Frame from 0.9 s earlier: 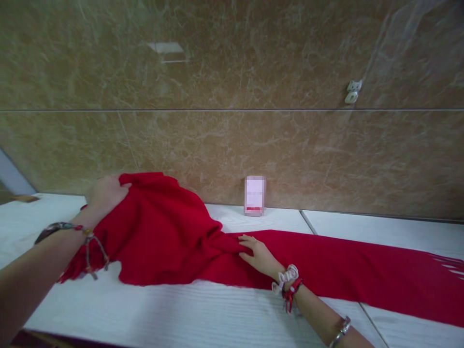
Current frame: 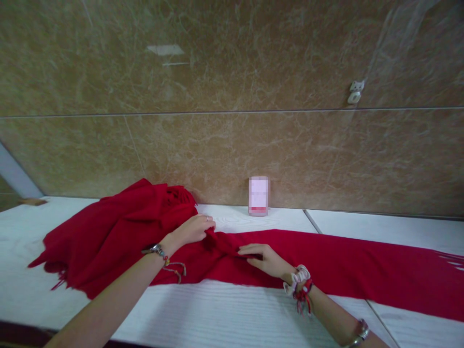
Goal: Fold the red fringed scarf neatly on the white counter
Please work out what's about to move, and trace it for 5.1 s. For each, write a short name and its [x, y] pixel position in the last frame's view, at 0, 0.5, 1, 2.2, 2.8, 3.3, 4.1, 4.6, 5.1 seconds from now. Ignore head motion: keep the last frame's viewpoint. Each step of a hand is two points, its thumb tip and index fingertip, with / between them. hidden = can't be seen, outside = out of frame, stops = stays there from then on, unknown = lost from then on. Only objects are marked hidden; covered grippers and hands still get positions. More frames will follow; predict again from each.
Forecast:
red fringed scarf: [225, 257] [219, 257] [221, 257] [224, 258] [223, 256] [222, 254] [223, 257] [234, 262] [235, 261]
left hand: [202, 231]/[212, 235] [193, 255]/[208, 246] [185, 254]/[200, 248] [186, 254]/[201, 242] [179, 248]/[198, 241] [175, 234]/[192, 231] [183, 258]/[196, 255] [236, 239]/[241, 239] [224, 240]/[227, 240]
right hand: [248, 260]/[235, 255] [244, 265]/[232, 264] [244, 267]/[231, 267] [246, 264]/[232, 260] [265, 275]/[240, 265] [260, 271]/[243, 269] [262, 284]/[243, 281] [266, 280]/[252, 275] unknown

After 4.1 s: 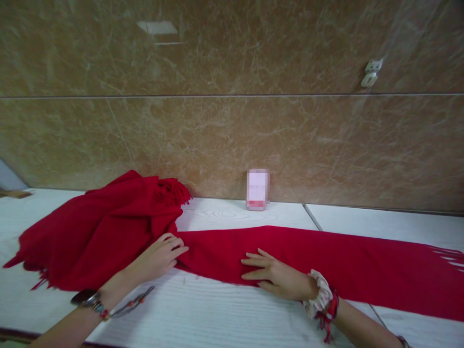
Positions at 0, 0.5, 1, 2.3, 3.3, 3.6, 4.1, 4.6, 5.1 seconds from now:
red fringed scarf: [218, 254] [229, 260] [231, 258] [229, 254] [228, 253] [228, 254] [234, 258] [238, 268] [242, 259]
left hand: [175, 256]/[189, 252] [232, 236]/[237, 235] [219, 236]/[222, 236] [211, 224]/[217, 227] [204, 218]/[207, 216] [199, 223]/[207, 218] [227, 242]/[223, 221] [245, 250]/[243, 230] [236, 248]/[232, 230]
right hand: [258, 284]/[239, 281] [263, 281]/[248, 275] unknown

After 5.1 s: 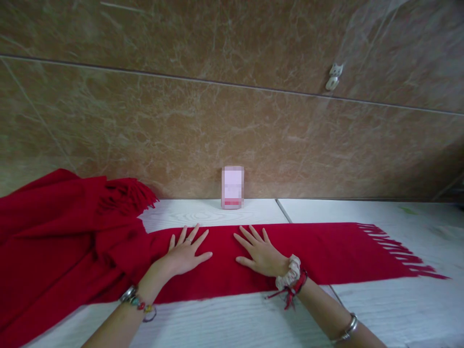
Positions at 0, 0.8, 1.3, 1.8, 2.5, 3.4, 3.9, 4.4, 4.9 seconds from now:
red fringed scarf: [218, 263] [221, 263] [205, 261] [201, 265] [202, 264] [199, 263] [200, 267] [205, 264] [207, 262]
left hand: [211, 253]/[207, 232] [251, 238]/[247, 223] [249, 247]/[249, 231] [205, 249]/[210, 233] [232, 244]/[234, 230] [230, 249]/[230, 231] [205, 243]/[212, 228] [200, 260]/[208, 242] [198, 294]/[200, 278]
right hand: [237, 261]/[234, 235] [271, 256]/[264, 233] [343, 238]/[335, 228] [312, 233]/[311, 222] [302, 241]/[297, 228] [309, 232]/[300, 226] [206, 276]/[221, 245] [256, 260]/[260, 240] [233, 285]/[224, 264]

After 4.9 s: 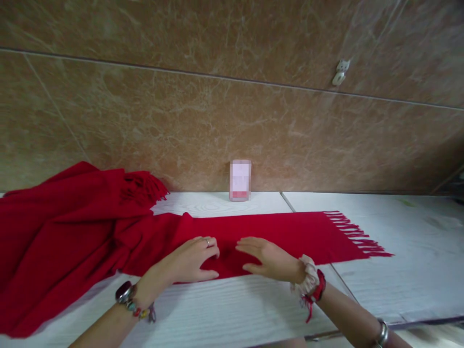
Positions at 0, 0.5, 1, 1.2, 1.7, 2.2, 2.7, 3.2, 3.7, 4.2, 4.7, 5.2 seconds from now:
left hand: [216, 274]/[216, 261] [208, 265]/[214, 264] [207, 261]/[214, 267] [207, 261]/[215, 269] [214, 267]/[218, 272] [208, 274]/[223, 280] [217, 259]/[227, 249] [218, 286]/[222, 237] [228, 231]/[224, 216] [228, 234]/[225, 219] stops
right hand: [246, 266]/[237, 249] [243, 268]/[225, 263] [237, 261]/[235, 266] [239, 262]/[238, 270] [236, 263]/[236, 270] [238, 271]/[230, 278] [238, 261]/[228, 251] [238, 277]/[236, 237] [234, 253]/[235, 229] [300, 233]/[293, 221] [273, 235]/[268, 220] [319, 222]/[312, 211]

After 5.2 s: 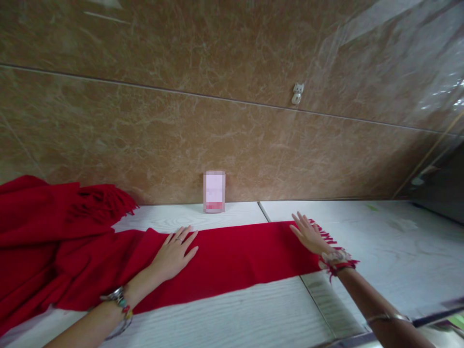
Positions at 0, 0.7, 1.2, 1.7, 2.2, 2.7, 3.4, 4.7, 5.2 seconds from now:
red fringed scarf: [190, 269] [190, 269] [191, 267] [192, 268] [201, 265] [202, 253] [199, 248] [187, 264] [176, 263]
left hand: [195, 248]/[196, 233] [193, 251]/[198, 236] [232, 233]/[236, 229] [238, 226]/[240, 227] [258, 206]/[259, 204] [305, 204]/[303, 203] [302, 225]/[305, 221] [290, 236]/[288, 225] [234, 249]/[232, 232]
right hand: [290, 230]/[285, 219] [303, 249]/[299, 236] [254, 281]/[247, 279] [252, 277]/[249, 277] [284, 263]/[269, 255] [343, 250]/[328, 244] [338, 264]/[316, 250] [312, 246]/[304, 235] [246, 233]/[246, 220]

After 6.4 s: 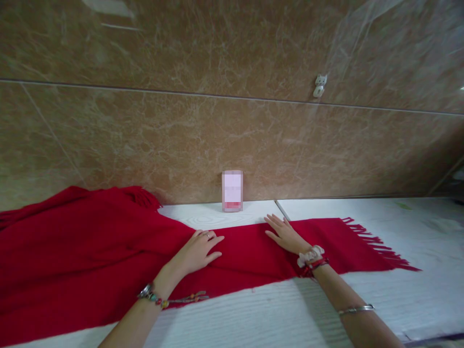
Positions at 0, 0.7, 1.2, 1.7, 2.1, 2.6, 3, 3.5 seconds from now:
left hand: [219, 253]/[224, 241] [191, 285]/[204, 288] [187, 262]/[199, 264] [163, 282]/[186, 280] [151, 289]/[180, 288] [154, 292]/[190, 289] [145, 300]/[187, 299] [178, 303]/[200, 296]
right hand: [266, 233]/[263, 220] [246, 296]/[230, 268] [252, 261]/[233, 258] [253, 282]/[235, 280] [256, 289]/[238, 289] [259, 280]/[242, 282] [258, 286]/[240, 290] [260, 291]/[244, 295]

